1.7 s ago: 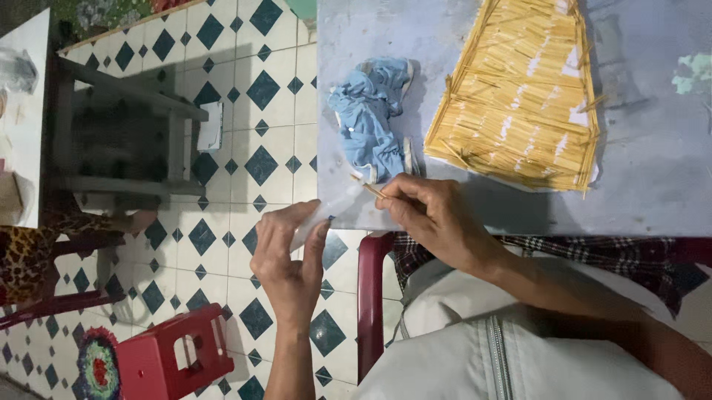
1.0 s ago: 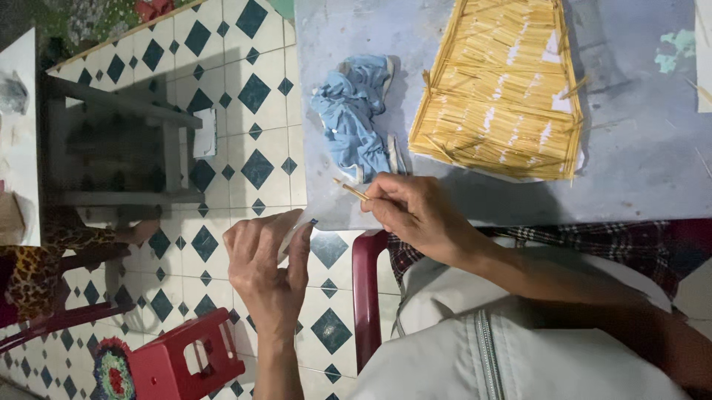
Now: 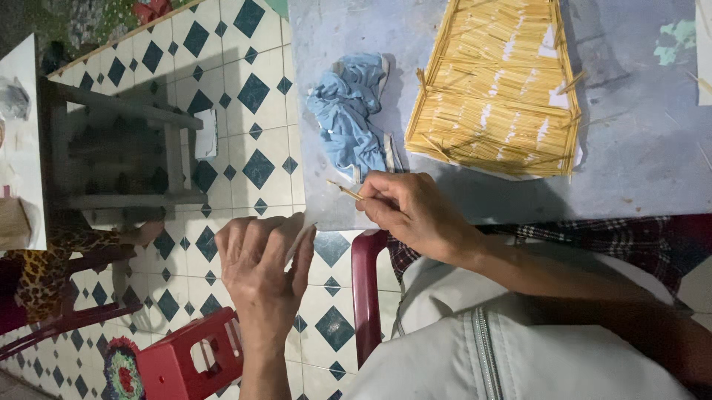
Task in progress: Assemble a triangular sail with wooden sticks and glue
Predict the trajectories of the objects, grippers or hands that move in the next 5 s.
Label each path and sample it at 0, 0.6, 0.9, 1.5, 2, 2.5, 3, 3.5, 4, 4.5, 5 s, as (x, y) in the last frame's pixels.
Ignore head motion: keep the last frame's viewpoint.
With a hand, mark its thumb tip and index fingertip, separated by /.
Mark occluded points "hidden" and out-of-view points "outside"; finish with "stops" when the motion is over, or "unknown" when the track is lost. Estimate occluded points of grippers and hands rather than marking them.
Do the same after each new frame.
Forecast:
small clear glue bottle with blue label: (298, 238) (298, 242) (298, 242) (315, 244) (307, 245) (301, 240) (318, 247) (315, 247) (311, 248) (315, 249) (323, 250)
left hand: (314, 226)/(287, 245) (315, 230)/(291, 240) (313, 229)/(296, 241) (332, 231)/(319, 227) (325, 232)/(309, 228) (318, 225)/(303, 223) (333, 234)/(307, 252) (326, 233)/(306, 249) (327, 233)/(312, 233) (327, 234)/(315, 231) (335, 236)/(323, 237)
right hand: (357, 203)/(379, 216) (365, 204)/(374, 217) (368, 203)/(373, 209) (381, 190)/(370, 204) (363, 200)/(370, 218) (365, 200)/(363, 217) (369, 200)/(370, 217) (366, 199)/(373, 222) (367, 201)/(374, 224) (369, 202)/(373, 224) (367, 211)/(382, 220)

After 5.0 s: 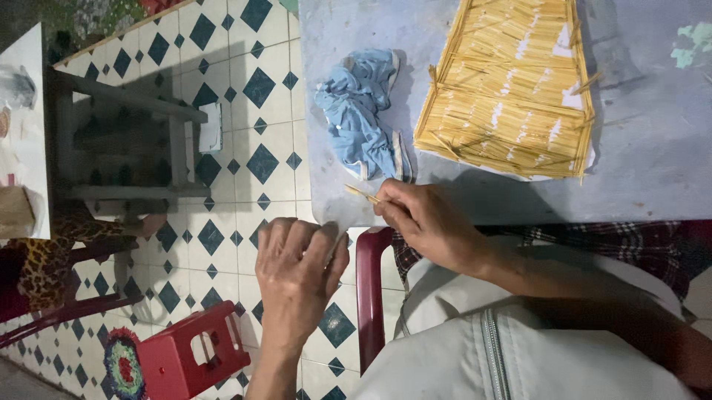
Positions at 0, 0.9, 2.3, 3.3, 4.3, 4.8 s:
small clear glue bottle with blue label: (333, 246) (331, 244) (285, 239) (342, 229) (313, 222) (357, 159)
small bunch of thin wooden sticks: (364, 196) (367, 194) (369, 189) (360, 202) (367, 199) (384, 175)
left hand: (345, 231)/(333, 232) (343, 231)/(332, 231) (295, 223)/(290, 225) (322, 236)/(335, 228) (308, 225)/(313, 205) (369, 165)/(354, 148)
right hand: (377, 207)/(392, 217) (379, 201)/(385, 221) (390, 198)/(386, 214) (380, 207)/(380, 230) (386, 205)/(382, 219) (400, 188)/(392, 202)

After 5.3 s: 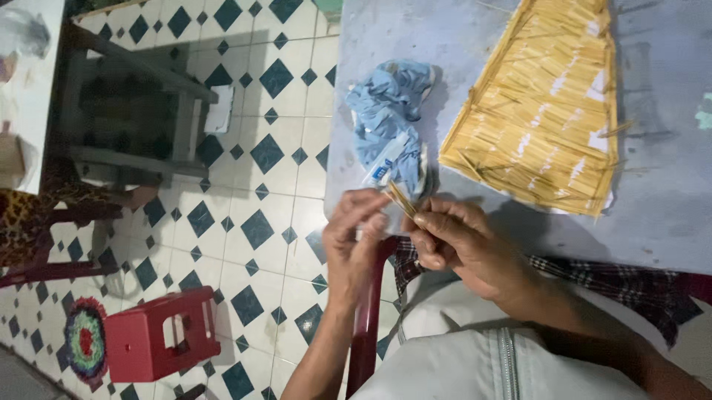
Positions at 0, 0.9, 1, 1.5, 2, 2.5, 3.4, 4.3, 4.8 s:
small bunch of thin wooden sticks: (403, 201) (392, 217) (393, 214) (457, 231) (470, 248) (475, 258) (479, 261) (506, 237) (549, 204)
left hand: (382, 212)/(388, 195) (393, 228)/(398, 227) (397, 226)/(401, 224) (435, 225)/(436, 231) (467, 253)/(464, 233) (452, 260)/(461, 251) (463, 265)/(467, 255) (491, 234)/(494, 237) (521, 190)/(533, 203)
right hand: (416, 214)/(411, 232) (403, 236)/(397, 262) (416, 240)/(409, 241) (456, 233)/(460, 230) (474, 249)/(475, 257) (501, 261)/(496, 273) (498, 266)/(497, 272) (517, 246)/(533, 252) (570, 218)/(569, 212)

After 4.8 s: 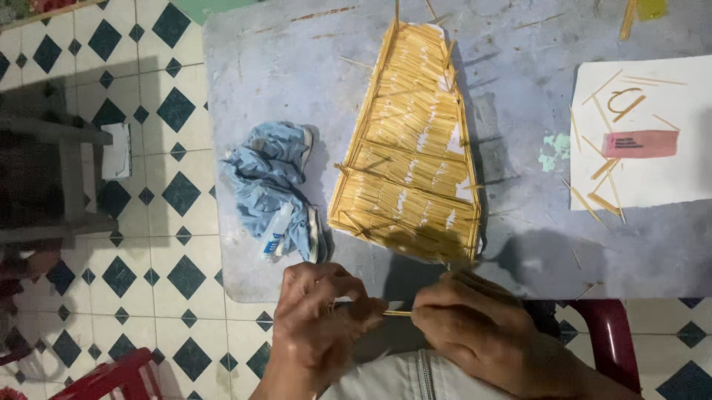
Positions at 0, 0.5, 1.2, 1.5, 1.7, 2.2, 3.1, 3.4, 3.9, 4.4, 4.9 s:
small bunch of thin wooden sticks: (397, 313) (417, 303) (401, 298) (406, 302) (407, 305) (395, 329) (445, 312) (453, 277) hidden hidden hidden
left hand: (366, 309)/(384, 313) (399, 301)/(406, 287) (390, 300)/(395, 293) (376, 308)/(392, 291) (369, 318)/(389, 292) (369, 338)/(380, 318) (426, 309)/(435, 299) (425, 288)/(433, 265) (382, 141)/(395, 161) (418, 130)/(420, 133) (426, 131)/(431, 126)
right hand: (419, 321)/(416, 319) (435, 326)/(428, 320) (424, 317)/(408, 295) (424, 321)/(427, 321) (420, 315)/(424, 316) (411, 338)/(415, 337) (460, 330)/(452, 321) (488, 307)/(482, 296) (580, 189)/(553, 197) (572, 169)/(548, 178) (571, 170)/(546, 176)

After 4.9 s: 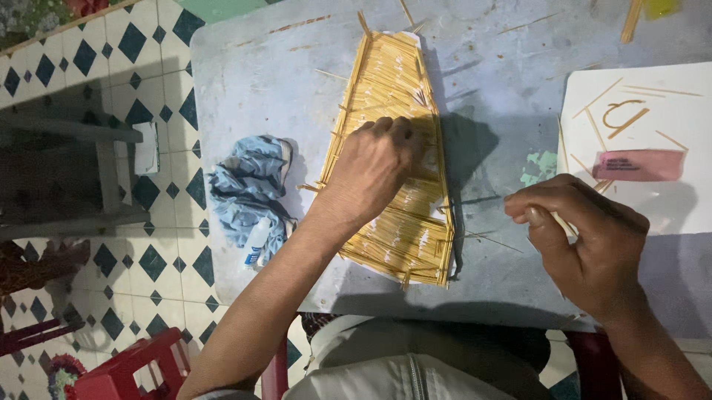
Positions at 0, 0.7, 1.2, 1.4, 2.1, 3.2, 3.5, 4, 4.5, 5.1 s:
left hand: (404, 147)/(408, 142) (399, 151)/(406, 149) (401, 149)/(404, 153) (401, 149)/(403, 154) (401, 137)/(405, 146) (396, 133)/(402, 145) (387, 129)/(394, 144) (387, 130)/(391, 141) (392, 131)/(400, 142) (392, 126)/(399, 134)
right hand: (536, 205)/(512, 207) (471, 164)/(471, 147) (461, 159)/(465, 165) (461, 157)/(465, 165) (457, 160)/(463, 166) (459, 155)/(463, 167) (459, 156)/(465, 170) (461, 158)/(458, 162) stops

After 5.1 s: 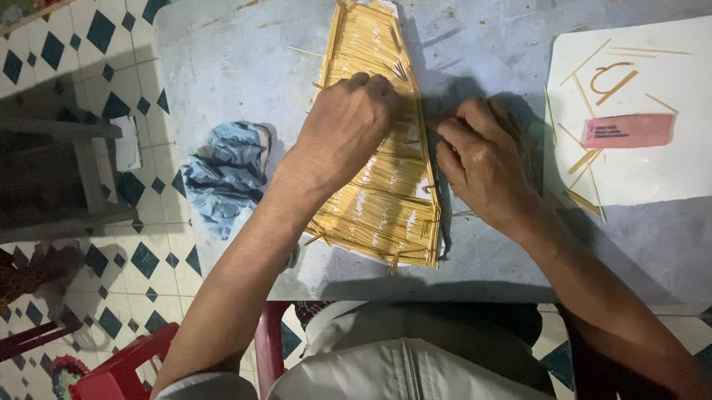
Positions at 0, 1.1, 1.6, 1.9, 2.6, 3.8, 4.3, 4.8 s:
left hand: (369, 106)/(378, 114) (157, 240)/(131, 239) (196, 243)/(180, 237) (216, 239)/(197, 233) (221, 237)/(211, 227) (216, 238)/(204, 228) (223, 234)/(205, 224) (197, 253)/(186, 246)
right hand: (438, 137)/(439, 140) (439, 138)/(430, 119) (440, 123)/(415, 108) (379, 139)/(299, 122) (370, 120)/(332, 123) (360, 122)/(330, 119) (369, 113)/(353, 112) (348, 91)/(323, 91)

